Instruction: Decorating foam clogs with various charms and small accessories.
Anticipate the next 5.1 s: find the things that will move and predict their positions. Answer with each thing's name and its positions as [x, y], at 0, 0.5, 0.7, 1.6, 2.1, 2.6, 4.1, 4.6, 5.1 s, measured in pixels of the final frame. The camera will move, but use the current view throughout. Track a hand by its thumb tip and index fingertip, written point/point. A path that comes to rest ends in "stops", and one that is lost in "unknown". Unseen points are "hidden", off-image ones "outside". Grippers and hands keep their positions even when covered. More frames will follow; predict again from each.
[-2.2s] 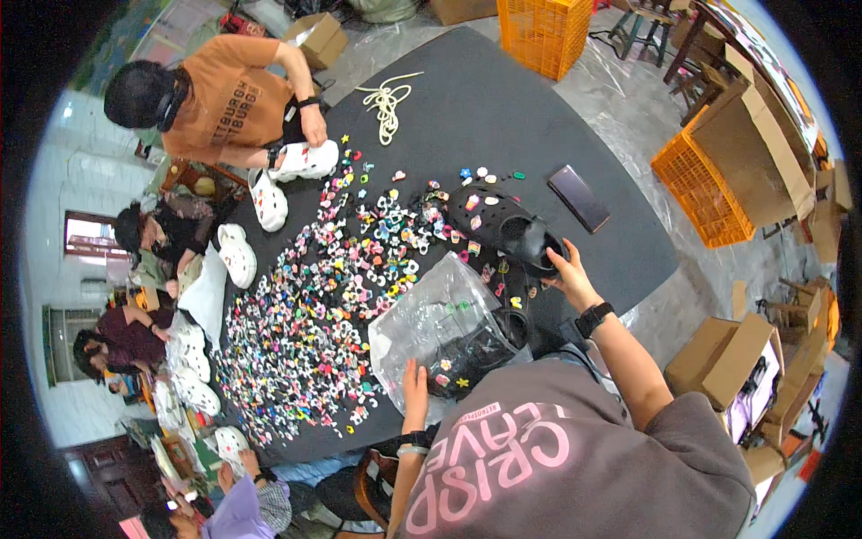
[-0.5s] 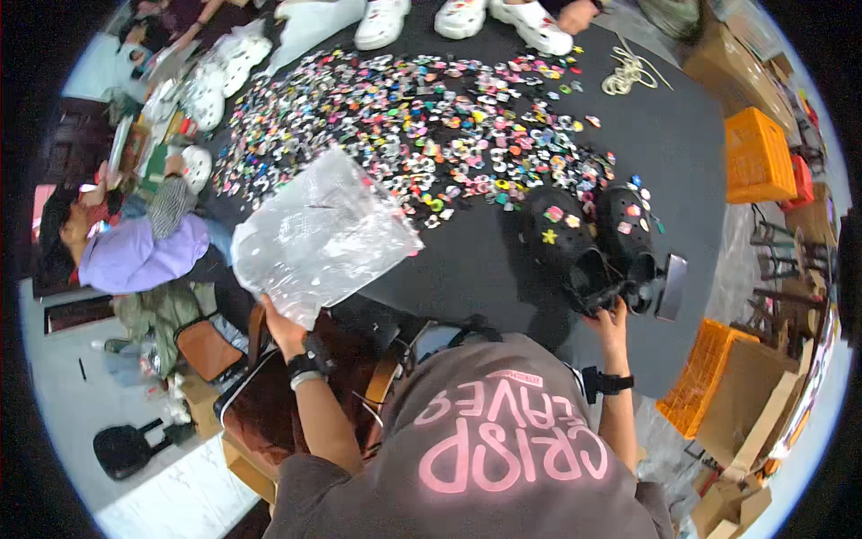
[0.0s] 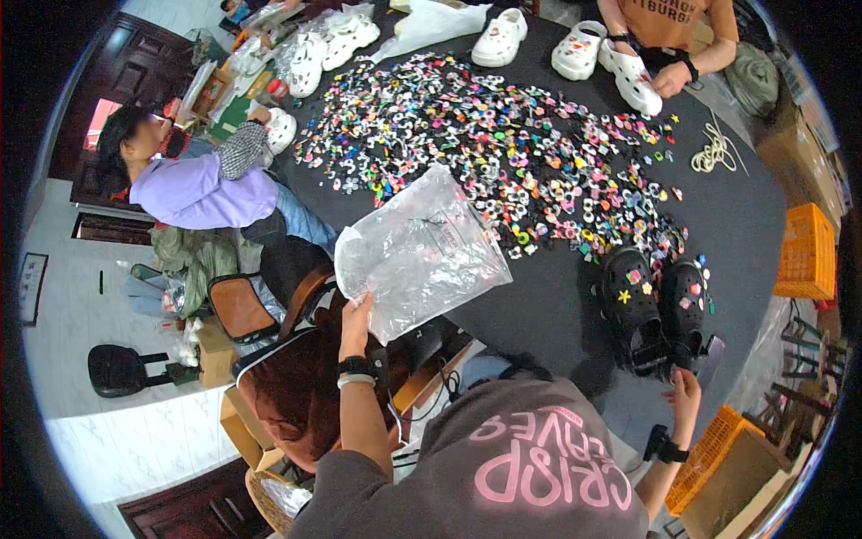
clear plastic bag: [423, 253] [321, 270] [326, 321] [367, 345] [401, 337] [428, 354] [428, 354] [428, 354] hidden
black clog with yellow star and flower charms: [632, 307] [632, 307] [632, 307] [632, 307] [632, 307] [630, 305] [563, 283] stops
black clog with pink cup and oval charms: [684, 313] [689, 313] [692, 316] [699, 315] [688, 314] [683, 311] [607, 328] stops
left hand: [370, 294]/[372, 289] [333, 327]/[314, 324] [357, 363]/[340, 358] [371, 382]/[354, 374] [377, 370]/[372, 369] [410, 255]/[402, 242] [506, 315]/[500, 287] [460, 309]/[463, 297] [444, 300]/[439, 289]
right hand: [679, 373]/[676, 369] [702, 366]/[698, 369] [701, 373]/[699, 373] [710, 372]/[720, 362] [691, 350]/[704, 332] [652, 349]/[665, 329] [665, 390]/[669, 384] [578, 439]/[578, 437] [561, 421]/[560, 421]

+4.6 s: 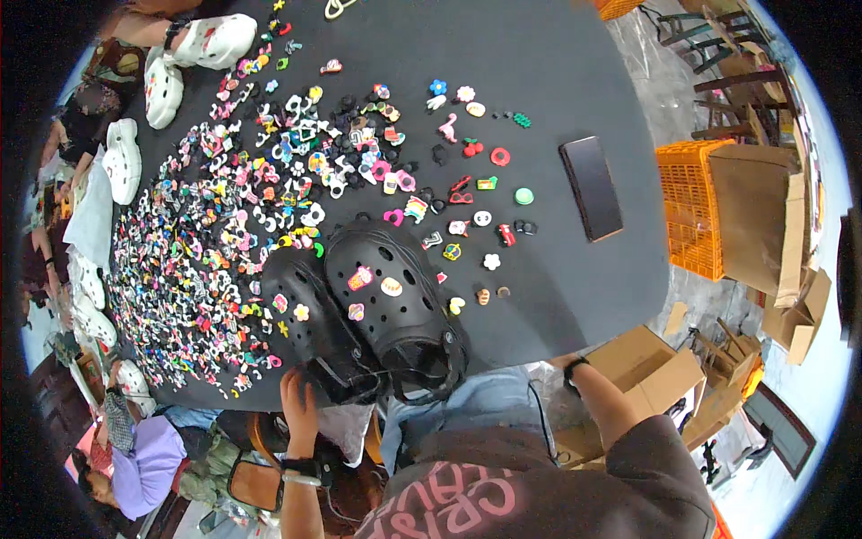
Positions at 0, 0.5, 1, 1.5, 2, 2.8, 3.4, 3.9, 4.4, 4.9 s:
left hand: [306, 389]/[299, 377] [295, 389]/[286, 384] [293, 381]/[286, 377] [304, 366]/[296, 360] [285, 353]/[288, 349] stops
right hand: [548, 341]/[546, 336] [517, 339]/[517, 337] [524, 350]/[524, 348] [535, 320]/[537, 317] [550, 296]/[552, 291] [469, 395]/[440, 388] [424, 389]/[400, 378] [326, 123]/[324, 102] [315, 48]/[316, 36] [316, 288]/[283, 271]

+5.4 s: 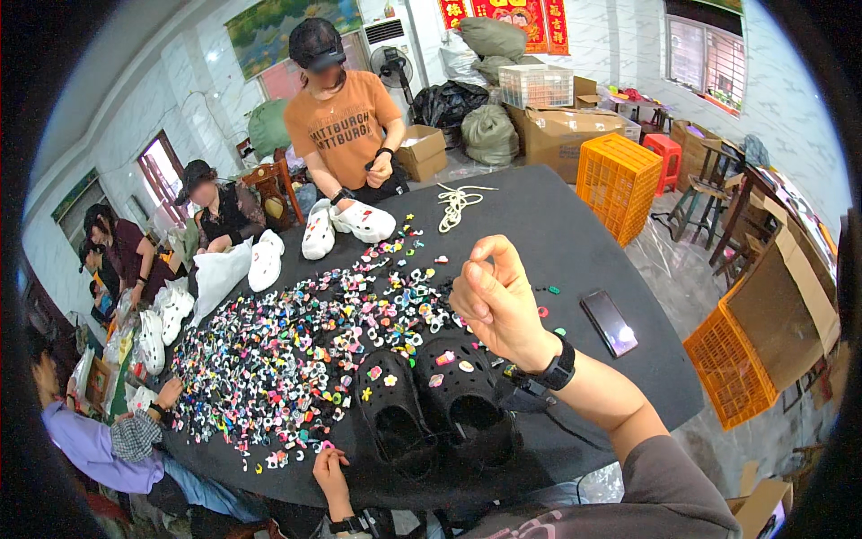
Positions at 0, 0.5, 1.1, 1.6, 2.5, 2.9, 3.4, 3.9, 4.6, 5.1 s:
thin plastic loop tie: hidden hidden hidden [409, 457] [438, 441] [462, 479] [434, 473] [449, 471] [442, 484] [455, 492]
left hand: [332, 452]/[340, 455] [316, 456]/[316, 452] [321, 510]/[311, 508] [330, 531]/[336, 531] [451, 505]/[454, 490] [434, 489]/[436, 478] [469, 510]/[472, 494] [482, 501]/[475, 489] [467, 505]/[460, 499] [456, 498]/[450, 493]
right hand: [473, 271]/[474, 254] [532, 316]/[528, 322] [589, 354]/[577, 366] [586, 396]/[573, 406] [477, 501]/[466, 485] [497, 477]/[496, 471] [493, 475]/[490, 467] [496, 491]/[493, 485] [469, 496]/[468, 490] [475, 492]/[472, 479]

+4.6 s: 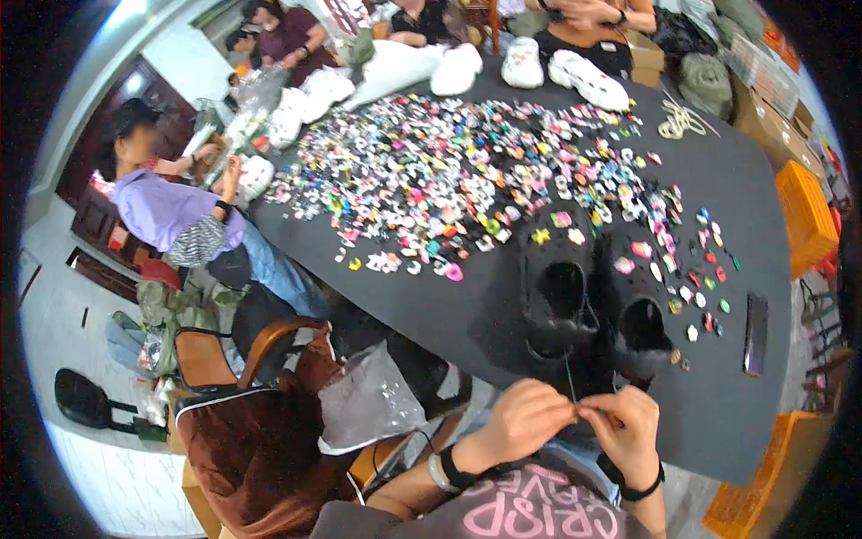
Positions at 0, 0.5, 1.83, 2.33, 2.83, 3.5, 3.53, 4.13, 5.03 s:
thin plastic loop tie: [571, 384] [575, 400] [598, 409] [599, 410] [599, 418] [595, 426] [595, 426] [592, 426] [584, 419]
left hand: [568, 421]/[572, 411] [565, 407]/[567, 397] [578, 422]/[581, 416] [578, 425]/[587, 416] [582, 428]/[594, 421] [575, 433]/[590, 425] [574, 432]/[589, 425] [575, 431]/[586, 424] [569, 424]/[573, 419]
right hand: [583, 412]/[588, 406] [590, 412]/[599, 396] [595, 422]/[598, 416] [595, 424]/[600, 417] [596, 432]/[602, 422] [598, 430]/[600, 424] [599, 430]/[600, 424] [591, 433]/[594, 426] [588, 427]/[591, 416]

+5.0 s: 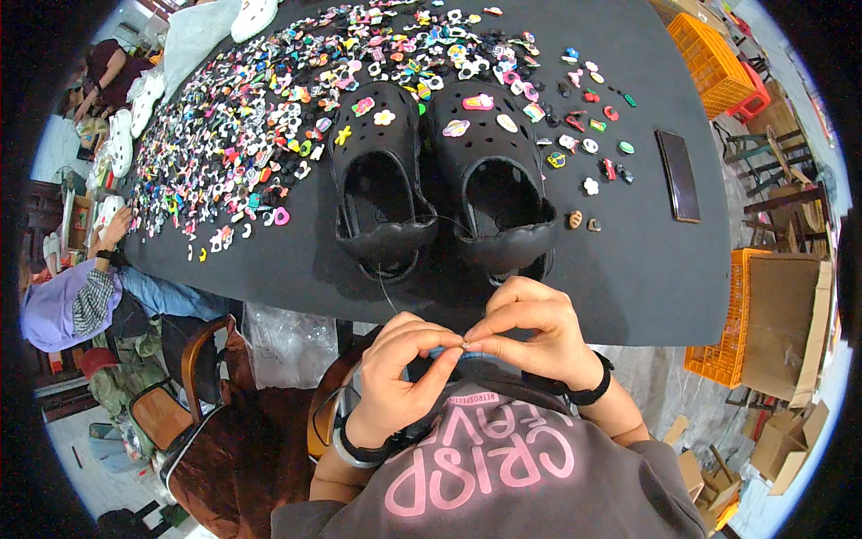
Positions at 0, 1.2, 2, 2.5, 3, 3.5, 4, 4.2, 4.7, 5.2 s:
thin plastic loop tie: [463, 342] [452, 339] [460, 346] [458, 347] [461, 341] [462, 337] [459, 342] [459, 345] [415, 322] [366, 368]
left hand: [453, 349]/[453, 343] [452, 350]/[455, 344] [454, 372]/[454, 366] [452, 372]/[452, 367] [449, 371]/[449, 360] [450, 371]/[454, 355] [452, 376]/[450, 361] [455, 379]/[451, 365] [440, 383]/[436, 369] [463, 346]/[488, 316]
right hand: [477, 347]/[474, 334] [480, 362]/[475, 353] [487, 368]/[477, 356] [482, 374]/[471, 359] [479, 371]/[471, 362] [481, 363]/[472, 353] [482, 370]/[471, 362] [481, 375]/[470, 366] [518, 385]/[518, 384] [623, 496]/[618, 490]

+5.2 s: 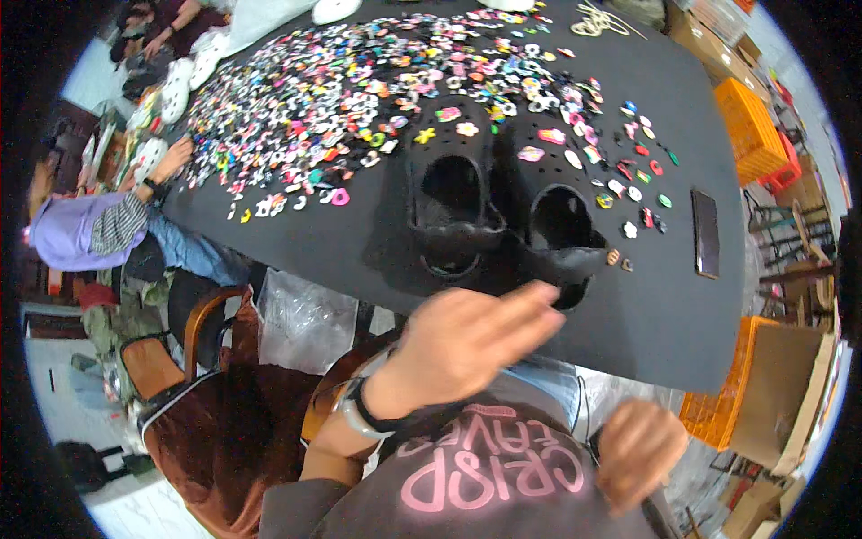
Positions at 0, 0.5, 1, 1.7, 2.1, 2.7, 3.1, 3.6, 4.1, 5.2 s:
clear plastic bag: [307, 323] [307, 323] [307, 323] [307, 323] [307, 323] [293, 319] [102, 239] [174, 94] [206, 110] hidden
thin plastic loop tie: [403, 355] [356, 381] hidden hidden hidden hidden hidden hidden hidden hidden
left hand: [504, 348]/[536, 322] [303, 342]/[333, 350] [269, 373]/[283, 378] [275, 380]/[271, 396] [307, 356]/[309, 368] [260, 342]/[265, 339] [114, 273]/[108, 252] [162, 135]/[173, 142] [189, 140]/[184, 122] [489, 276]/[517, 255]
right hand: [635, 498]/[627, 496] [564, 371]/[571, 311] [550, 342]/[553, 298] [609, 304]/[603, 286] [621, 288]/[617, 263] [628, 281]/[621, 262] [633, 255]/[633, 246] [676, 315]/[677, 307] [650, 315]/[653, 298] [569, 273]/[566, 243]

